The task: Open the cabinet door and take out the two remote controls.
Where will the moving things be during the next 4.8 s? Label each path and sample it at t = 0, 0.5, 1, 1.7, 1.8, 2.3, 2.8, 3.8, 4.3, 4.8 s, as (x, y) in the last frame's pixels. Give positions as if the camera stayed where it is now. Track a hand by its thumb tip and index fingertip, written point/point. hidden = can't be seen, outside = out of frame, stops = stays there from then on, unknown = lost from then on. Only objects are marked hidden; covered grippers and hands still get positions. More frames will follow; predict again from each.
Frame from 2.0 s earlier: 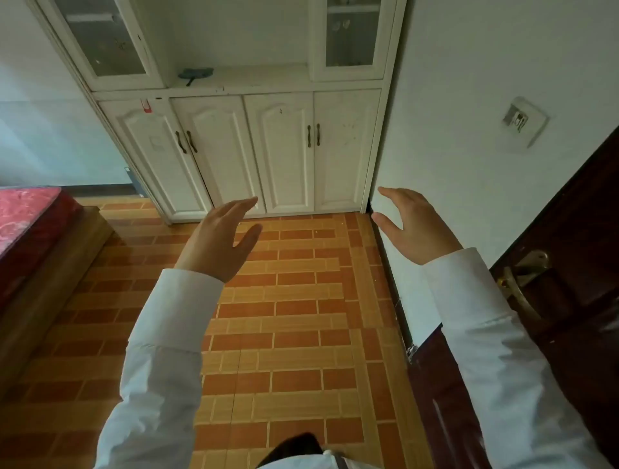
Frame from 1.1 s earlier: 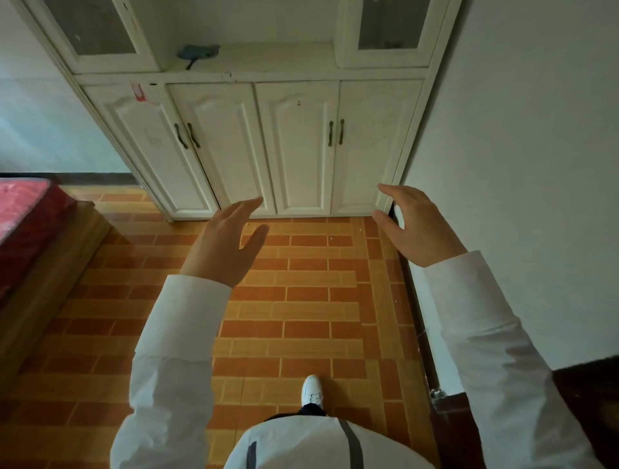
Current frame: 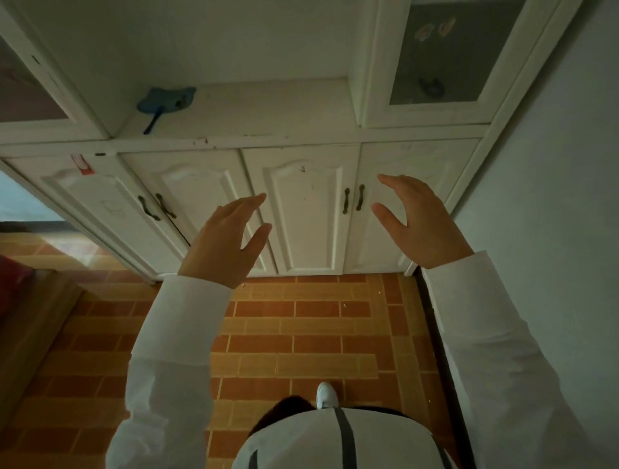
white cabinet door with glass panel and stickers: (450, 48) (450, 48) (450, 48) (450, 48) (450, 48) (450, 48) (450, 48) outside outside outside
left hand: (268, 224)/(264, 193) (290, 138)/(289, 117) (303, 89)/(307, 74) outside outside outside outside outside outside outside
right hand: (376, 203)/(381, 173) (371, 137)/(378, 117) (362, 93)/(374, 78) outside outside outside outside outside outside outside

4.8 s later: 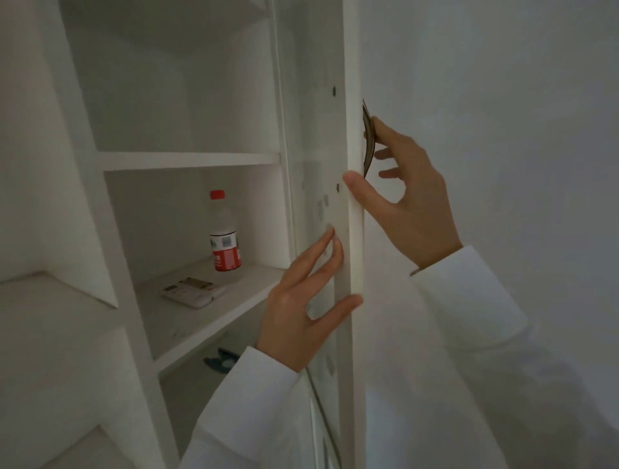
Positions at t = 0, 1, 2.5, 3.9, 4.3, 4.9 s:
white cabinet door with glass panel and stickers: (324, 193) (364, 176) (329, 254) stops
white remote with display screen: (186, 297) (186, 297) (186, 297) (186, 297) (187, 292) (198, 295)
white remote with colorful buttons: (201, 287) (201, 287) (201, 287) (201, 287) (202, 281) (213, 277)
left hand: (359, 296)/(339, 240) (444, 259)/(437, 217) (328, 241)/(319, 211) (189, 290)/(172, 307) (192, 288)/(171, 298) (200, 299)/(190, 303)
right hand: (350, 169)/(377, 116) (459, 166)/(476, 127) (360, 208)/(354, 177) (205, 281)/(216, 288) (202, 281)/(220, 286) (215, 286)/(214, 286)

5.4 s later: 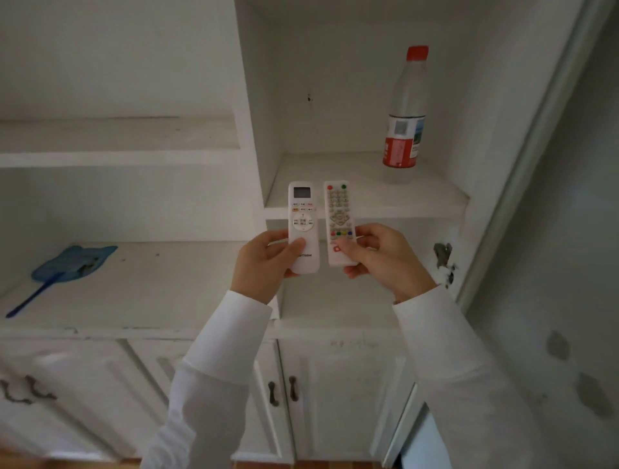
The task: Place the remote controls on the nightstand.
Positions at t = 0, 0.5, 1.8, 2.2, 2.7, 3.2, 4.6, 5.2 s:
white remote with display screen: (303, 226) (277, 342) outside outside hidden hidden hidden hidden
white remote with colorful buttons: (339, 222) (314, 328) outside outside hidden hidden hidden hidden
left hand: (300, 243)/(297, 235) (276, 368)/(271, 349) outside outside unknown
right hand: (338, 240)/(345, 236) (316, 356)/(321, 340) outside outside unknown

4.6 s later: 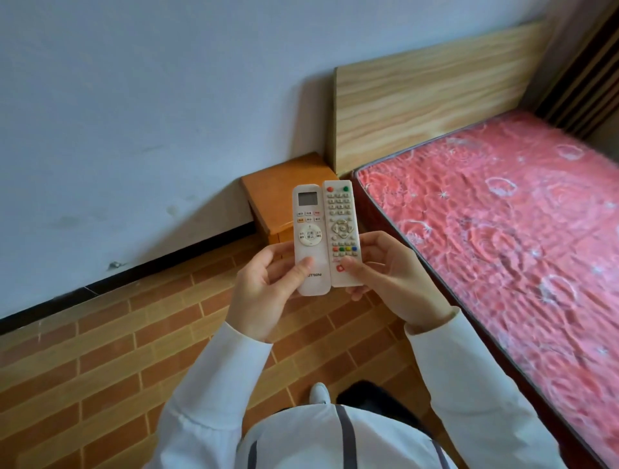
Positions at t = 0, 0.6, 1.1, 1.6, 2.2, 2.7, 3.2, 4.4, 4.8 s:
white remote with display screen: (310, 239) (275, 169) (256, 103) (256, 120) (265, 177) (269, 196) (269, 197) (268, 186) (268, 186)
white remote with colorful buttons: (341, 232) (296, 158) (271, 95) (268, 114) (276, 174) (276, 192) (277, 193) (276, 184) (276, 184)
left hand: (313, 263)/(304, 245) (276, 177)/(269, 173) (258, 103)/(252, 105) (259, 121)/(253, 123) (268, 180)/(262, 181) (273, 200)/(267, 199) (273, 201)/(266, 199) (251, 170)/(249, 169) (236, 150)/(233, 146)
right hand: (341, 260)/(345, 247) (298, 172)/(301, 170) (273, 103)/(276, 103) (269, 119)/(271, 118) (279, 177)/(281, 176) (281, 195)/(281, 193) (281, 197)/(282, 194) (284, 163)/(286, 157) (280, 145)/(281, 138)

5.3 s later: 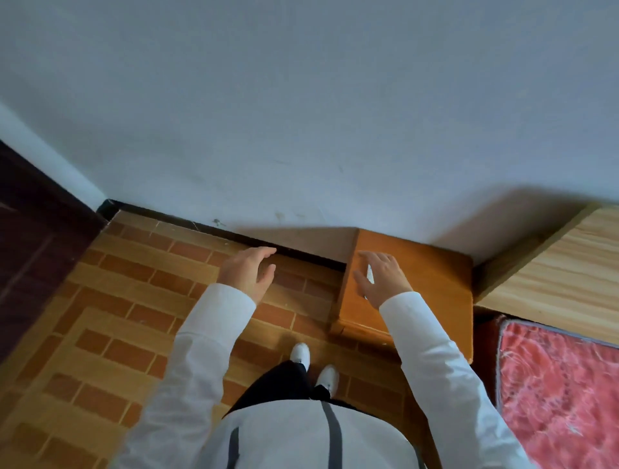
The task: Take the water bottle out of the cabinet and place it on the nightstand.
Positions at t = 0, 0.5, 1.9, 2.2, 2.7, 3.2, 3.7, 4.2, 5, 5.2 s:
left hand: (272, 265)/(273, 246) (102, 347)/(100, 329) outside unknown
right hand: (355, 267)/(360, 250) (206, 294)/(209, 273) outside outside unknown

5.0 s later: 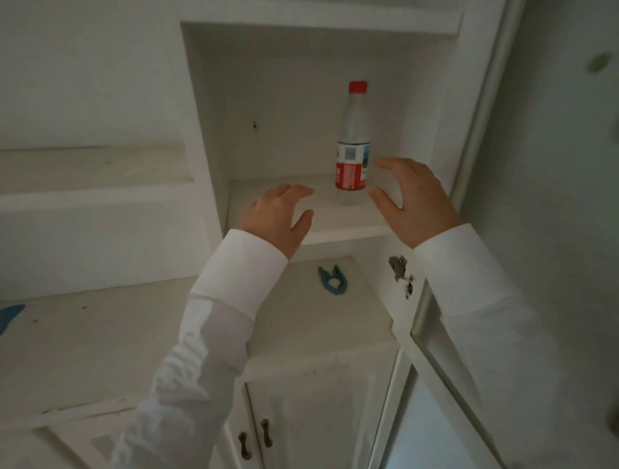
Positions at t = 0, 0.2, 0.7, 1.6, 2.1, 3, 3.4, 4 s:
water bottle with red cap and label: (353, 145) (353, 145) (353, 145) (353, 148) (335, 160) (260, 276) (207, 350) outside
left hand: (308, 210)/(310, 190) (316, 190)/(317, 174) (336, 183)/(322, 168) (342, 187)/(332, 188) (319, 205)/(321, 216) (243, 351)/(254, 350) (193, 436)/(206, 428) outside
right hand: (373, 186)/(377, 162) (378, 151)/(382, 126) (361, 118)/(378, 99) (346, 93)/(352, 94) (334, 95)/(335, 99) (244, 230)/(246, 228) (184, 314)/(182, 304) (77, 454)/(59, 444)

